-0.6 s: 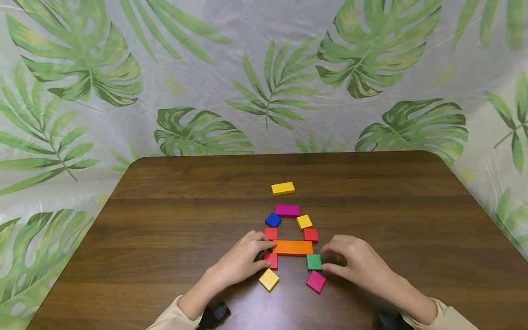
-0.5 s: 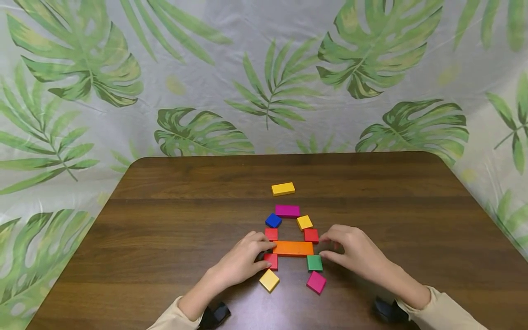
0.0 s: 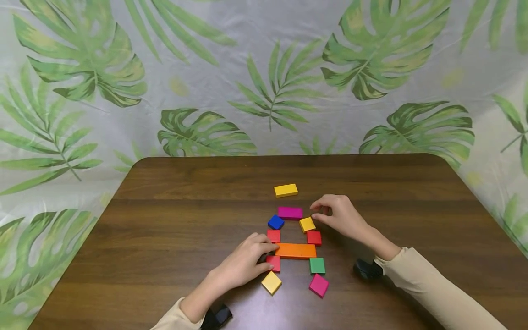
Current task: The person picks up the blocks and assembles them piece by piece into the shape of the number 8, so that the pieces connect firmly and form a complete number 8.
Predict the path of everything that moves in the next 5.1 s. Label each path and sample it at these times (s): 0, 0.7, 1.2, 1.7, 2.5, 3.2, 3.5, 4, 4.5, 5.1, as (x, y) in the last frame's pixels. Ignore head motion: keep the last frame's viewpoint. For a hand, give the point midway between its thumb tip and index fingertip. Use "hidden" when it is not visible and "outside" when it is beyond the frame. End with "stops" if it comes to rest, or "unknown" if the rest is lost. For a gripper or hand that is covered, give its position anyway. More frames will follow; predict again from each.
yellow rectangular block: (285, 191) (285, 191) (285, 191) (286, 191) (294, 198) (306, 204) (309, 204) (309, 219) (310, 241) (305, 270)
right hand: (315, 213) (307, 192) (300, 188) (298, 189) (306, 197) (319, 203) (321, 203) (323, 219) (325, 240) (319, 267)

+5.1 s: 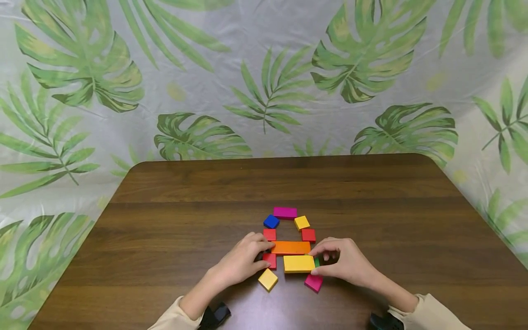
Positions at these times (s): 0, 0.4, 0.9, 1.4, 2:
yellow rectangular block: (299, 264) (295, 284) (294, 290) (293, 297) (292, 291)
right hand: (313, 262) (308, 281) (307, 290) (306, 298) (304, 293)

